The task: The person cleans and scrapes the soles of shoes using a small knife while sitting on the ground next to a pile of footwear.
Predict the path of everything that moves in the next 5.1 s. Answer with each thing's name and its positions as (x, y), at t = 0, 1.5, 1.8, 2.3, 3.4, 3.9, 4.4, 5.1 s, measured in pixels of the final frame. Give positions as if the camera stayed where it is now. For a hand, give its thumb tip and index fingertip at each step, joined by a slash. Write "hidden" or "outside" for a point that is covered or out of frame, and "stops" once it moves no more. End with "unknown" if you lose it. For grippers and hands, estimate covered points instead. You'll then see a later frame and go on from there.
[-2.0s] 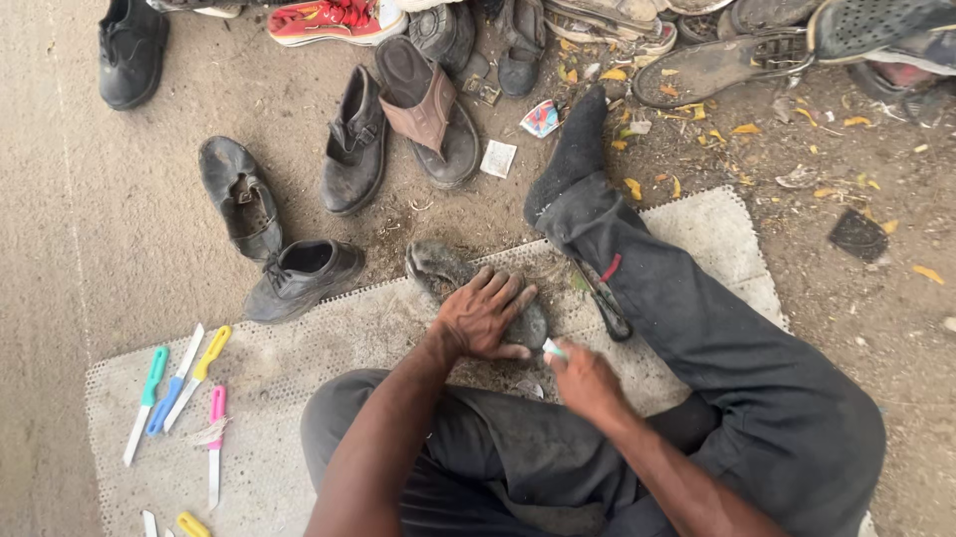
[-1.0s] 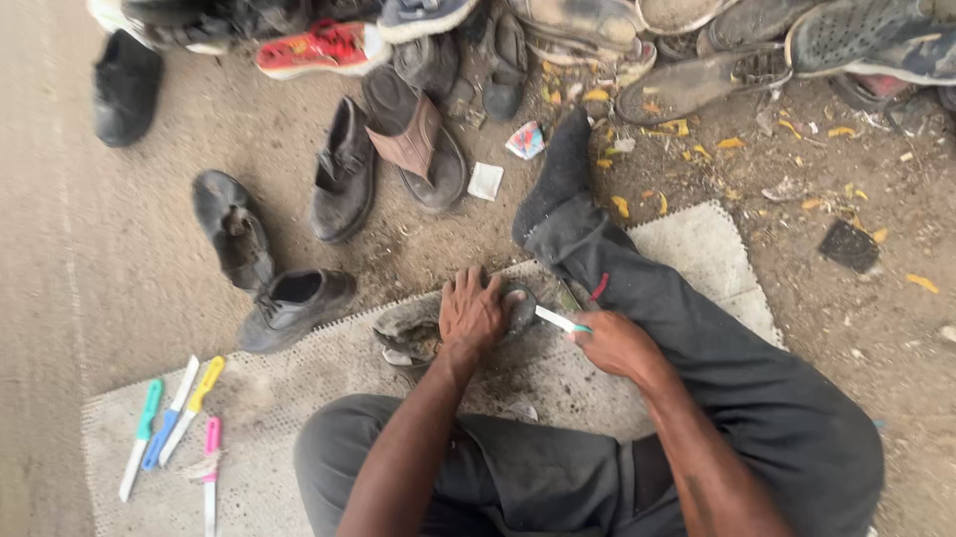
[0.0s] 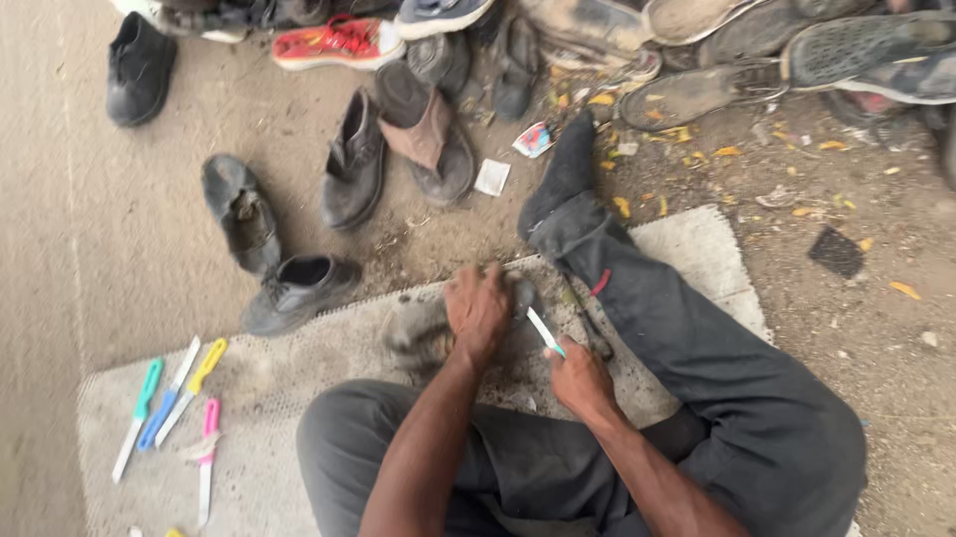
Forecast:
teal-handled knife: (548, 336) (538, 360) (528, 379) (505, 389) (550, 347) (535, 340) (534, 339) (529, 334)
worn dusty gray shoe: (453, 319) (491, 312) (488, 317) (479, 321) (476, 310) (472, 311) (442, 288) (389, 238)
left hand: (510, 274)/(496, 275) (527, 290)/(532, 277) (530, 290)/(536, 275) (533, 285)/(534, 276) (493, 352)/(476, 295) (489, 320)/(481, 291) (445, 278)/(442, 289) (369, 212)/(380, 210)
right hand: (547, 349)/(551, 347) (539, 372)/(543, 368) (528, 394)/(531, 391) (504, 405)/(503, 408) (555, 368)/(563, 363) (539, 361)/(541, 352) (542, 360)/(549, 356) (539, 352)/(543, 351)

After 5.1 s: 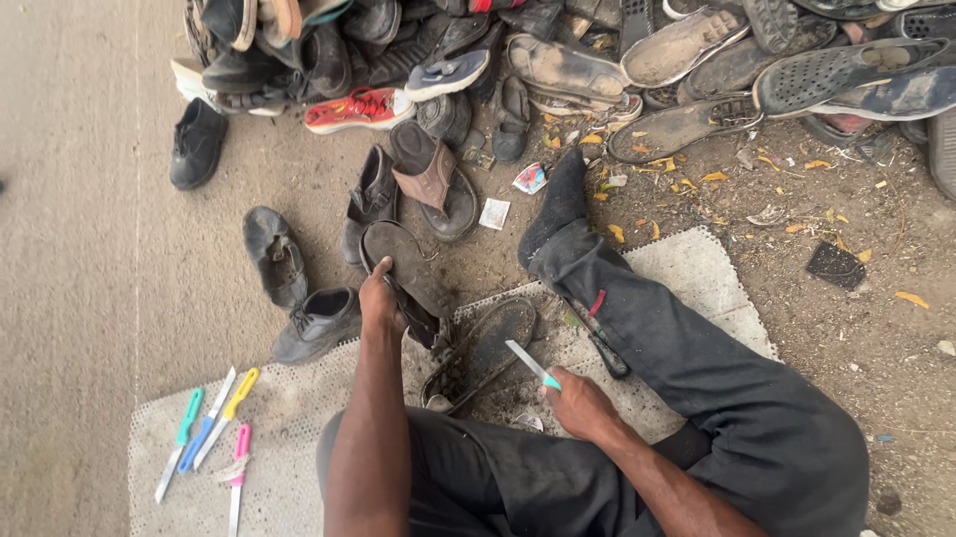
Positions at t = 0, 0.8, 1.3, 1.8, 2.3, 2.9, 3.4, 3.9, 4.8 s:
teal-handled knife: (536, 368) (528, 334) (549, 346) (553, 336) (566, 349) (617, 349) (626, 346) (620, 353) (576, 381)
large dark sole with pale heel patch: (482, 354) (482, 354) (477, 321) (466, 320) (538, 335) (583, 307) (590, 298) (582, 312) (525, 379)
left hand: (389, 257)/(399, 256) (590, 387)/(559, 342) (447, 336)/(404, 309) (451, 338)/(411, 309) (472, 366)/(438, 354) (511, 336)/(516, 316) (483, 354)/(503, 317) (475, 309)/(487, 272) (340, 312)/(330, 320)
right hand: (545, 386)/(550, 386) (553, 377)/(555, 370) (551, 371)/(559, 364) (546, 356)/(548, 355) (552, 370)/(561, 364) (590, 350)/(594, 348) (595, 348)/(599, 348) (591, 356)/(595, 356) (559, 396)/(571, 404)

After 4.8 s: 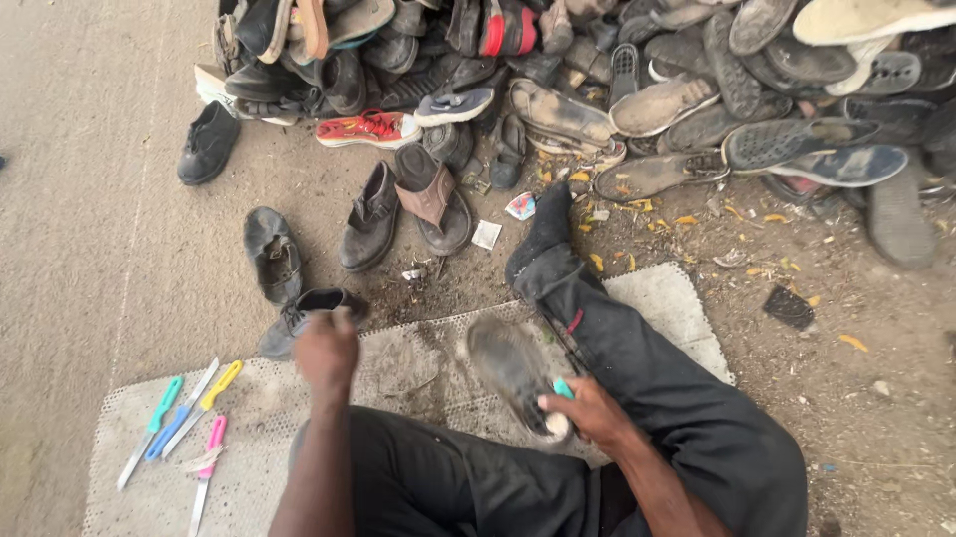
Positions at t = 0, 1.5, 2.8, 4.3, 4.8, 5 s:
teal-handled knife: (562, 388) (538, 368) (493, 387) (500, 401) (507, 382) (508, 374)
small black lace-up shoe: (311, 319) (451, 321) (487, 329) (494, 333) (486, 314) (486, 316)
left hand: (344, 308)/(332, 316) (445, 363)/(427, 336) (465, 360)/(463, 364) (462, 340)/(463, 339) (472, 345)/(469, 337) (471, 353)/(474, 343)
right hand: (545, 401)/(555, 410) (545, 381)/(547, 370) (501, 413)/(507, 399) (502, 428)/(512, 413) (509, 395)/(517, 389) (511, 386)/(520, 384)

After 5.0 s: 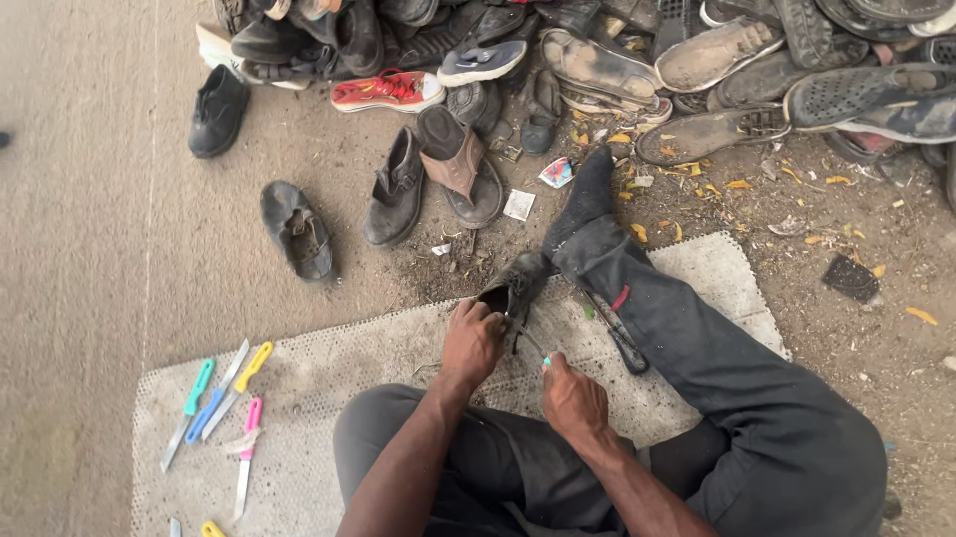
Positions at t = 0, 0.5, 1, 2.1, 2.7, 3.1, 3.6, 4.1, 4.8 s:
teal-handled knife: (541, 355) (543, 354) (525, 339) (526, 375) (530, 347) (532, 367) (559, 368) (548, 344) (540, 381)
small black lace-up shoe: (514, 292) (519, 290) (516, 287) (512, 278) (503, 282) (495, 278) (485, 336) stops
left hand: (501, 334)/(503, 323) (526, 334)/(510, 325) (523, 320)/(509, 329) (541, 290)/(526, 307) (538, 280)/(529, 301) (551, 304)/(537, 308) (538, 343)/(538, 338) (546, 334)/(544, 329) (538, 316)/(532, 303)
right hand: (544, 368)/(553, 364) (541, 357)/(546, 360) (518, 338)/(517, 345) (520, 386)/(515, 398) (526, 358)/(518, 366) (525, 376)/(522, 383) (556, 379)/(559, 393) (541, 345)/(535, 358) (534, 392)/(538, 399)

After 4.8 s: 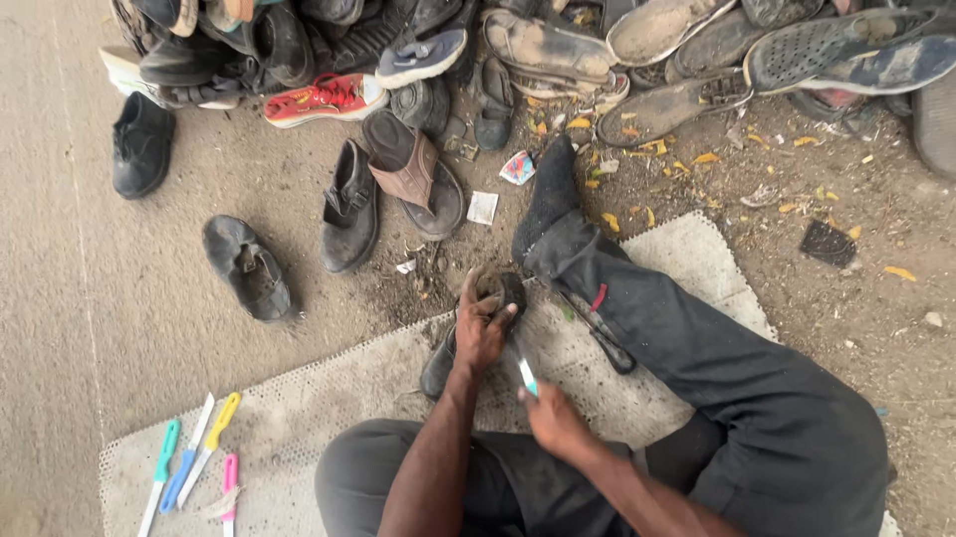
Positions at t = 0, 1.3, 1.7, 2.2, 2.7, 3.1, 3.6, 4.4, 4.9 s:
teal-handled knife: (527, 376) (524, 388) (511, 375) (531, 407) (530, 406) (549, 378) (546, 409) (565, 359) (548, 357)
small black lace-up shoe: (469, 334) (477, 347) (483, 339) (481, 337) (481, 338) (479, 365) (464, 353) (455, 342) (455, 343)
left hand: (518, 312)/(510, 299) (510, 346)/(493, 321) (504, 327)/(501, 309) (504, 316)/(500, 302) (482, 297)/(472, 299) (497, 316)/(453, 284) (521, 351)/(509, 343) (522, 335)/(513, 314) (516, 326)/(513, 316)
right hand: (522, 389)/(528, 394) (520, 396)/(535, 408) (507, 380)/(517, 398) (509, 388)/(520, 414) (527, 418)/(537, 437) (545, 386)/(562, 393) (546, 432)/(561, 440) (572, 373)/(574, 355) (548, 363)/(549, 357)

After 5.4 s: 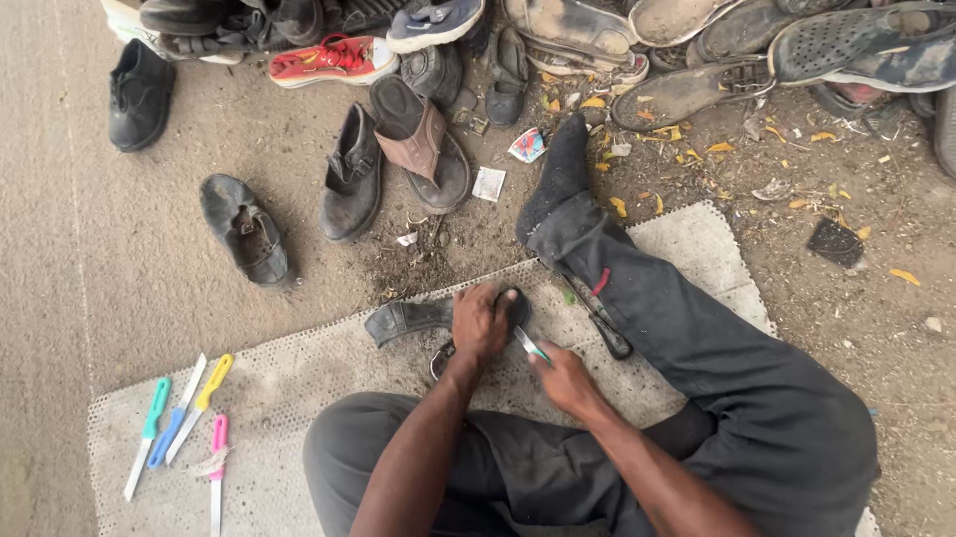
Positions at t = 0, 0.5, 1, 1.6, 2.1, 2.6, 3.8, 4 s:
teal-handled knife: (533, 348) (560, 365) (517, 330) (516, 423) (557, 327) (588, 317) (930, 47) (626, 102)
small black lace-up shoe: (450, 318) (435, 336) (433, 315) (433, 322) (402, 271) hidden hidden hidden
small black sole with grid heel: (463, 345) (489, 328) (481, 332) (489, 326) (483, 322) (483, 322) hidden hidden
left hand: (513, 292)/(508, 284) (479, 260)/(471, 274) (512, 275)/(495, 268) (501, 263)/(491, 257) (389, 256)/(391, 256) (575, 335)/(552, 326) (464, 304)/(451, 292) (483, 296)/(470, 288)
right hand: (535, 361)/(534, 354) (566, 382)/(564, 372) (518, 342)/(520, 330) (523, 412)/(521, 389) (554, 347)/(558, 335) (570, 342)/(581, 335) (723, 100)/(729, 98) (597, 115)/(605, 108)

